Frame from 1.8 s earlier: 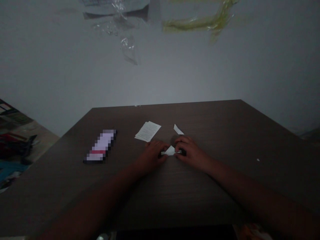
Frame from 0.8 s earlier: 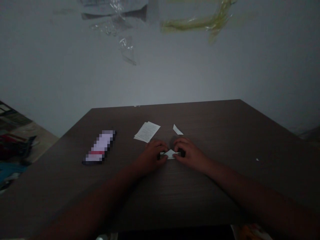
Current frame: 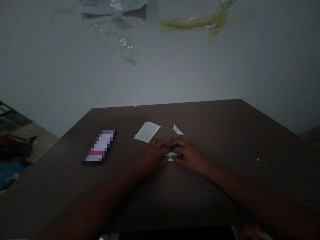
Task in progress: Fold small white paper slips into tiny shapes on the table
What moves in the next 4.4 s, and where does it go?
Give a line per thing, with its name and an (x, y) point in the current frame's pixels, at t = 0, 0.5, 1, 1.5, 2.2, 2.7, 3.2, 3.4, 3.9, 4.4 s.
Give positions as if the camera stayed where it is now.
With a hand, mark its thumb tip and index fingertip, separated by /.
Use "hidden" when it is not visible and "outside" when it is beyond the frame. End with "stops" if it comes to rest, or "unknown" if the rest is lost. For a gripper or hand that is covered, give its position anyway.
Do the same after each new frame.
small folded white paper slip: (171, 156) (172, 157) (171, 153) (172, 153) (172, 152) (171, 152) (171, 150) stops
left hand: (165, 156)/(169, 156) (161, 156)/(162, 157) (163, 157)/(164, 157) (165, 157)/(166, 159) (162, 155)/(164, 155) stops
right hand: (171, 157)/(169, 156) (180, 155)/(179, 157) (175, 156)/(174, 156) (172, 156)/(171, 156) (172, 154)/(170, 155) (173, 153)/(170, 155) (177, 149)/(175, 153) (177, 149)/(174, 153) (178, 151)/(177, 150) (176, 151)/(175, 149)

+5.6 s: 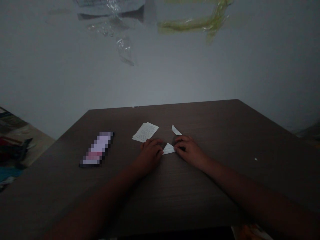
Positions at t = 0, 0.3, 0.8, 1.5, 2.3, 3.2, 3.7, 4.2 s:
small folded white paper slip: (169, 149) (168, 148) (170, 155) (171, 155) (172, 155) (168, 157) stops
left hand: (160, 152)/(162, 155) (159, 152)/(160, 154) (163, 160)/(167, 163) (165, 163)/(171, 160) (165, 161)/(171, 162) (163, 165)/(169, 164) (166, 174)/(165, 170) (167, 172)/(169, 169)
right hand: (173, 148)/(171, 150) (174, 148)/(171, 148) (175, 149)/(172, 151) (170, 164)/(169, 150) (176, 143)/(174, 144) (175, 161)/(167, 157) (172, 163)/(170, 161) (175, 159)/(174, 160)

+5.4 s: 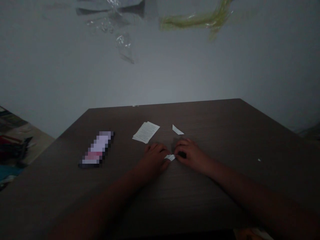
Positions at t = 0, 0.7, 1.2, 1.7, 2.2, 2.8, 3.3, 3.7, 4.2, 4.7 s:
left hand: (166, 160)/(169, 157) (164, 160)/(171, 161) (164, 160)/(172, 160) (163, 164)/(175, 163) (164, 167)/(177, 165) (163, 169)/(176, 164) (162, 170)/(176, 165) (161, 169)/(176, 165) (161, 169)/(174, 164) (162, 163)/(172, 157)
right hand: (175, 156)/(173, 157) (175, 157)/(173, 158) (178, 160)/(174, 164) (180, 153)/(179, 157) (176, 158)/(176, 161) (175, 156)/(175, 160) (177, 160)/(175, 161) (175, 159)/(175, 160) (173, 153)/(175, 157) (171, 159)/(168, 159)

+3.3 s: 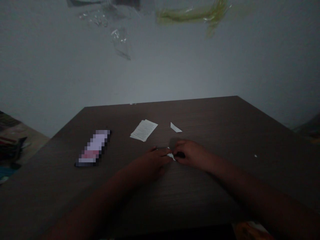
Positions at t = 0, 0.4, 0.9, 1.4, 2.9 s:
small folded white paper slip: (170, 155) (170, 155) (169, 154) (167, 160) (163, 154)
left hand: (160, 168)/(174, 162) (159, 167)/(174, 162) (160, 166)/(172, 162) (161, 160)/(170, 154) (161, 157)/(161, 153)
right hand: (175, 158)/(173, 159) (174, 157)/(173, 158) (171, 151)/(173, 155) (170, 157)/(166, 157) (169, 157)/(169, 160)

